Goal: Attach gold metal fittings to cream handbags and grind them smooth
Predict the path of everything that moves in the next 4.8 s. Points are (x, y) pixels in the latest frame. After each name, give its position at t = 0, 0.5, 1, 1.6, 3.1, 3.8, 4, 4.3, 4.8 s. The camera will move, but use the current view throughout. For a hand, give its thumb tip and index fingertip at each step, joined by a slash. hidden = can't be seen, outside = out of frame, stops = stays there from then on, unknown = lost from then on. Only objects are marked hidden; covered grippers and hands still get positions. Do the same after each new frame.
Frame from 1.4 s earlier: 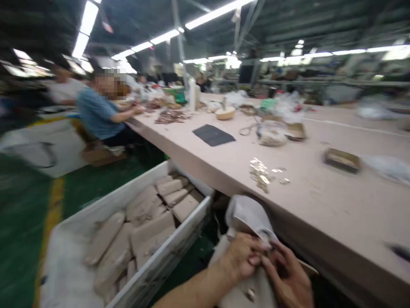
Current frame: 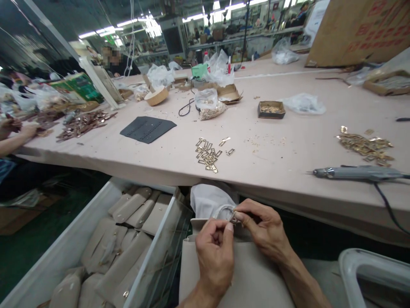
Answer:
cream handbag: (234, 269) (231, 264) (233, 263) (234, 270) (216, 239) (219, 247) (221, 247) (220, 256) (220, 266)
gold clasp fitting: (234, 220) (232, 214) (232, 211) (235, 214) (220, 210) (219, 208) stops
gold rectangular backing plate: hidden hidden hidden hidden (222, 162) (221, 165) (221, 165) (222, 165) (222, 171)
left hand: (230, 222)/(232, 225) (235, 215)/(235, 215) (235, 212)/(235, 212) (240, 217)/(238, 212) (222, 211)/(225, 215) (222, 210)/(224, 212) (221, 209)/(223, 209) stops
right hand: (237, 215)/(234, 218) (234, 211)/(228, 210) (235, 205)/(232, 206) (238, 207)/(237, 210) (222, 165)/(221, 164) (222, 167)/(223, 164) (223, 168)/(224, 167) (225, 167)/(225, 165) (220, 175)/(224, 177)

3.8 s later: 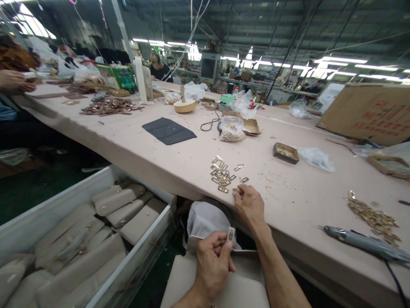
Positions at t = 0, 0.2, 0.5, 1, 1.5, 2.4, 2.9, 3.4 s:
cream handbag: (224, 282) (225, 283) (224, 295) outside outside outside stops
gold rectangular backing plate: (235, 190) (235, 190) (235, 190) (244, 198) (236, 239) (235, 244) stops
left hand: (234, 239)/(233, 242) (233, 238)/(233, 239) (234, 239)/(233, 239) (230, 238)/(236, 242) (237, 243)/(245, 245) (237, 250)/(247, 251) (239, 250)/(245, 244) (241, 251)/(244, 244)
right hand: (237, 192)/(237, 190) (237, 193)/(238, 192) (239, 193)/(238, 191) (241, 201)/(243, 204) (239, 233)/(236, 227) (239, 240)/(236, 235) (240, 241)/(236, 235) (240, 244)/(237, 239)

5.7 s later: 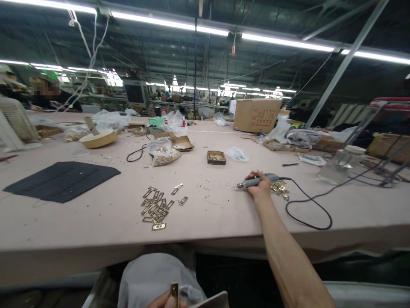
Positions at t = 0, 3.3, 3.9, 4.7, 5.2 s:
gray corded electric tool: (258, 181) (259, 186) outside outside outside
right hand: (257, 170)/(258, 173) (260, 175)/(262, 179) (202, 268)/(203, 278) (175, 294)/(184, 302) (169, 297)/(183, 305)

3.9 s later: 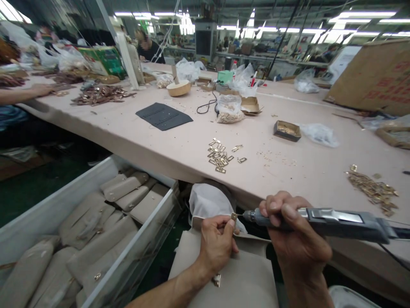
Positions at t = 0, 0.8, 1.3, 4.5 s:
gray corded electric tool: (317, 222) (301, 222) (296, 215) (336, 167)
right hand: (287, 209)/(287, 216) (260, 212)/(265, 221) (250, 211)/(259, 222) (338, 155)/(341, 160)

